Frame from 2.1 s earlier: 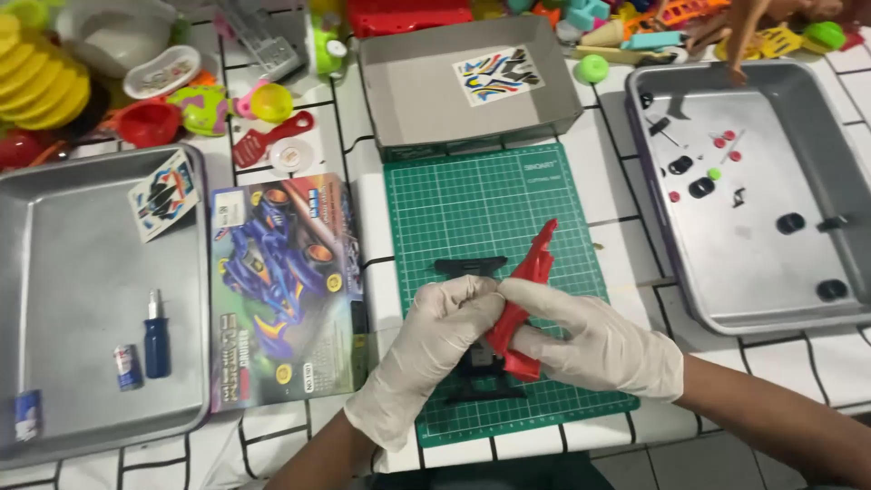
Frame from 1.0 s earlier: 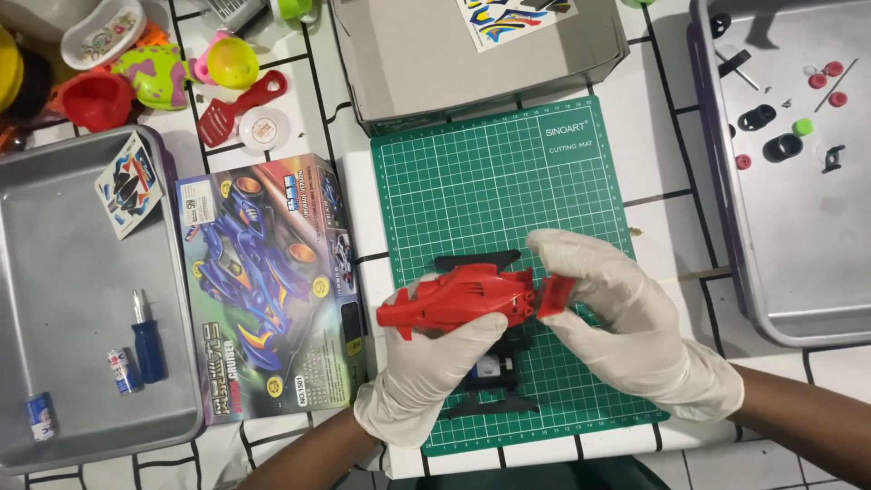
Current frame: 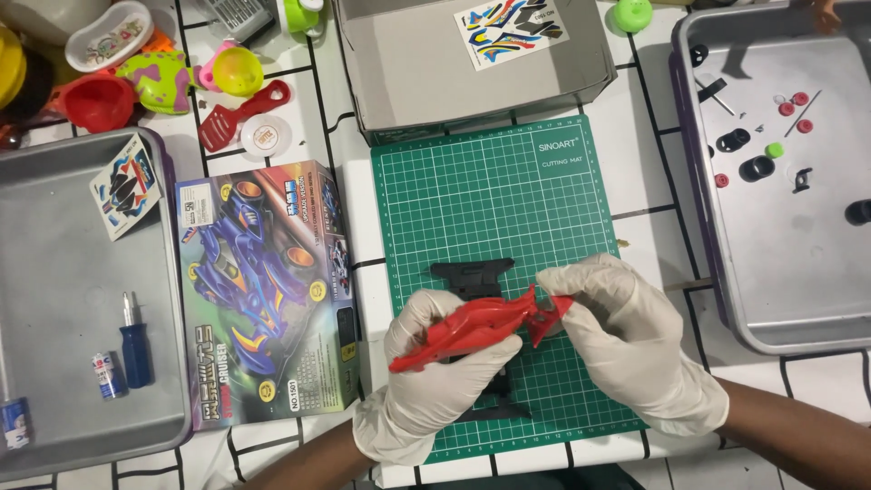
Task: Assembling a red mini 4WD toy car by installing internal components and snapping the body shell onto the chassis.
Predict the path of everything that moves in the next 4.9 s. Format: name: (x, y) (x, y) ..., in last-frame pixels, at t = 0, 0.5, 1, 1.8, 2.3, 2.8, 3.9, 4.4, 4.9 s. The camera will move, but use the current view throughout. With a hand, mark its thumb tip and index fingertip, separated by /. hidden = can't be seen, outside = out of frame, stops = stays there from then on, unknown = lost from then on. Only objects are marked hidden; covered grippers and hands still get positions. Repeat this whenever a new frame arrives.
red car body shell: (467, 331) (477, 345) (467, 352) (467, 351) (472, 356) (477, 367) (591, 479) (797, 272) (792, 267)
red rear spoiler: (550, 318) (547, 314) (537, 310) (536, 305) (536, 308) (537, 317) outside outside outside
left hand: (516, 341)/(471, 315) (526, 347)/(505, 314) (517, 347)/(509, 309) (503, 331)/(497, 316) (513, 340)/(487, 328) (475, 347)/(457, 354) (531, 335)/(522, 302) (541, 357)/(537, 323) (542, 368)/(541, 334)
right hand: (560, 302)/(555, 279) (542, 319)/(551, 276) (535, 318)/(537, 309) (537, 314)/(538, 307) (531, 319)/(541, 315) (533, 327)/(545, 330) (676, 480)/(691, 452) outside/(867, 238) (859, 223)/(859, 212)

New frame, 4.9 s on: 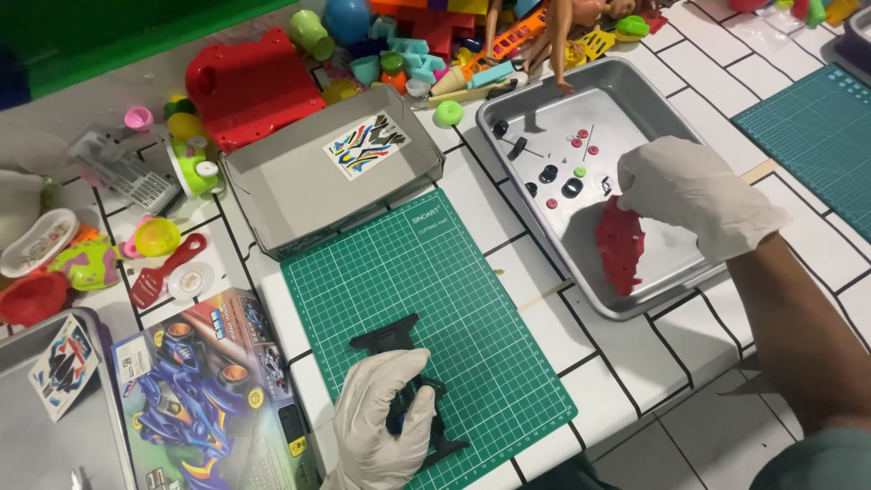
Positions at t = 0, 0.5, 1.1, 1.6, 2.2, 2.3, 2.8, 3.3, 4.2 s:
black wheel: (548, 174) (548, 174) (536, 174) (424, 350) (433, 356) (434, 358) (448, 374) (439, 338) (435, 374)
left hand: (429, 385)/(420, 358) (428, 387)/(421, 362) (416, 379)/(411, 360) (402, 363)/(382, 342) (411, 362)/(395, 344) (414, 366)/(396, 348) (425, 371)/(398, 353) (416, 380)/(383, 337) (423, 385)/(396, 329)
right hand: (631, 204)/(634, 197) (571, 188)/(563, 186) (520, 191)/(511, 170) (422, 368)/(413, 325) (426, 372)/(424, 329) (427, 376)/(423, 330) (469, 357)/(448, 344) (427, 349)/(419, 312) (426, 367)/(408, 346)

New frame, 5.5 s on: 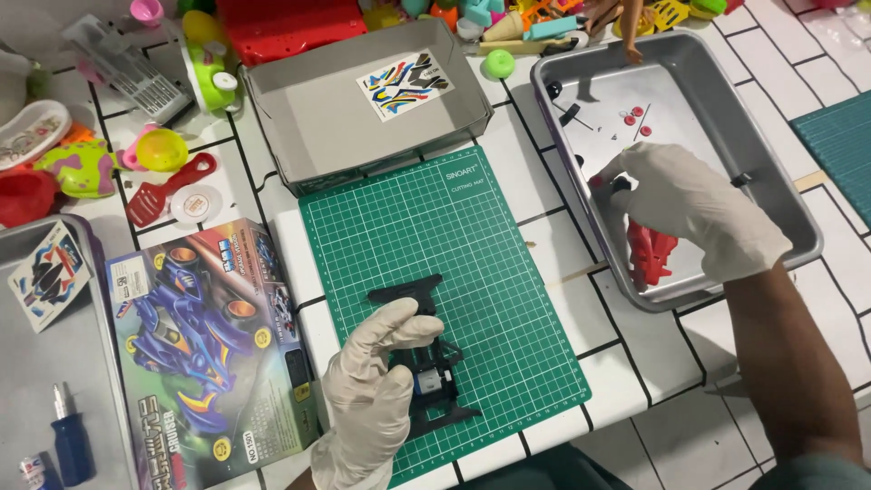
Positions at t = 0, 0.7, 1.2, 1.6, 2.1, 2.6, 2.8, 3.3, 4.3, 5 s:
small black wheel hub: (569, 114) (570, 114) (549, 144) (445, 346) hidden hidden hidden hidden hidden hidden
left hand: (408, 363)/(405, 303) (406, 370)/(410, 308) (422, 351)/(421, 311) (444, 352)/(426, 315) (448, 342)/(401, 284) (446, 343)/(403, 279) (446, 344)/(407, 283) (449, 351)/(432, 318) (455, 341)/(433, 315) (448, 346)/(428, 320)
right hand: (625, 184)/(603, 177) (588, 109)/(569, 96) (532, 163)/(529, 136) (449, 365)/(446, 322) (455, 338)/(427, 306) (455, 337)/(446, 313) (456, 335)/(446, 312) (481, 346)/(458, 324) (453, 335)/(450, 314) (452, 338)/(440, 303)

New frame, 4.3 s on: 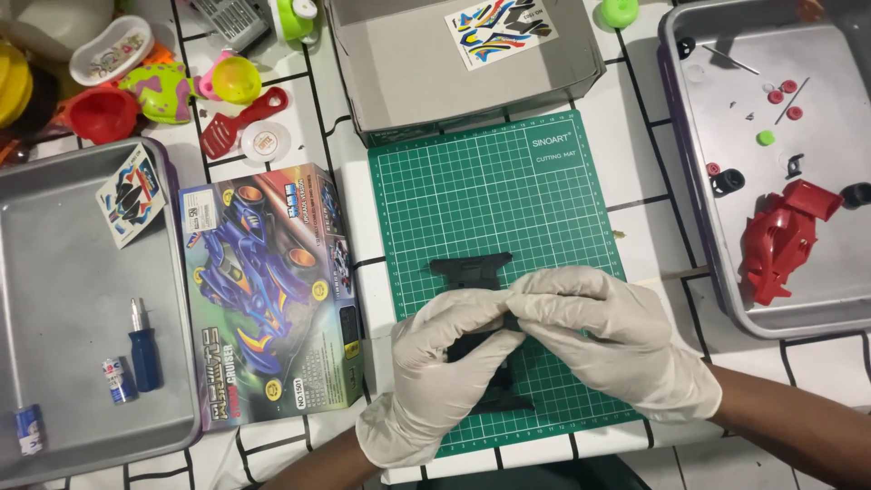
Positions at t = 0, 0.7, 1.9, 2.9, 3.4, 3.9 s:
black wheel: (510, 321) (511, 324) outside (827, 166) (802, 160) (825, 150)
left hand: (523, 335)/(506, 306) (515, 340)/(496, 307) (470, 334)/(454, 272) (465, 324)/(457, 275) (464, 322)/(457, 276) (467, 327)/(459, 282)
right hand: (522, 329)/(526, 308) (519, 330)/(517, 293) outside (843, 155)/(847, 144) (863, 168)/(853, 173) (796, 88)/(829, 96)

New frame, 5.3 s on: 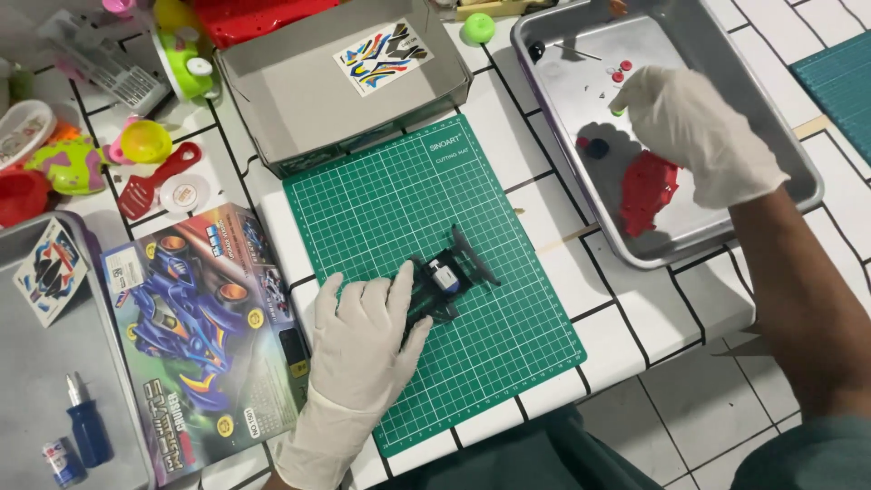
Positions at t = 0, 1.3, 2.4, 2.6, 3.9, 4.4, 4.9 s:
black wheel: (596, 148) (415, 361) (434, 355) (434, 348) (472, 332) stops
thin metal axle: hidden (452, 337) (447, 336) (449, 324) (452, 314) (444, 306) (425, 281)
left hand: (427, 317)/(408, 267) (434, 312)/(409, 338) (432, 320)/(430, 289) (434, 316)/(424, 286) (440, 324)/(426, 290) (434, 312)/(417, 285) (425, 325)/(406, 303)
right hand: (643, 99)/(616, 113) (460, 325)/(451, 295) (462, 326)/(453, 306) (464, 321)/(455, 296) (471, 315)/(453, 292) (466, 299)/(443, 285) (480, 342)/(458, 269)

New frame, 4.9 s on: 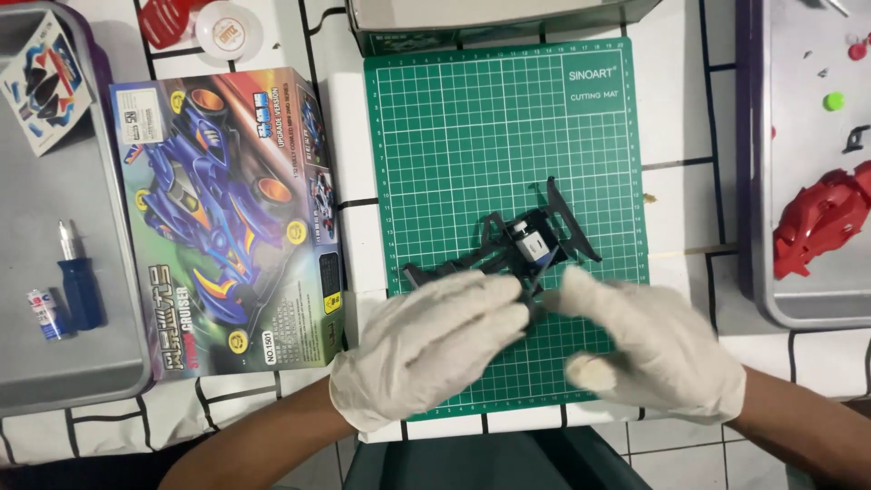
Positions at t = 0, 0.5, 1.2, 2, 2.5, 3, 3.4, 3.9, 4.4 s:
black car chassis: (504, 255) (510, 255) (500, 270) (498, 264) (503, 267) (506, 264) (527, 246) (487, 228) (482, 231)
black wheel: (532, 312) (609, 317) hidden hidden hidden hidden (613, 291) (545, 308) hidden
thin metal axle: (539, 276) (581, 264) (585, 293) (577, 279) (544, 253) (553, 242) (588, 252) (548, 271) (534, 253)
small green gear: (834, 102) (834, 102) (834, 102) (834, 102) (834, 102) (834, 102) (834, 102) (739, 133) (624, 171)
left hand: (514, 324)/(513, 303) (561, 331)/(528, 236) (538, 305)/(526, 225) (541, 298)/(525, 226) (542, 293)/(523, 234) (550, 298)/(522, 232) (596, 320)/(574, 267) (501, 256)/(494, 280) (549, 310)/(529, 282)
right hand: (570, 361)/(588, 274) (636, 305)/(595, 293) (624, 337)/(600, 314) (607, 328)/(590, 305) (589, 311)/(556, 277) (574, 311)/(576, 270) (818, 202)/(826, 177) outside/(850, 119) (636, 188)/(628, 218)

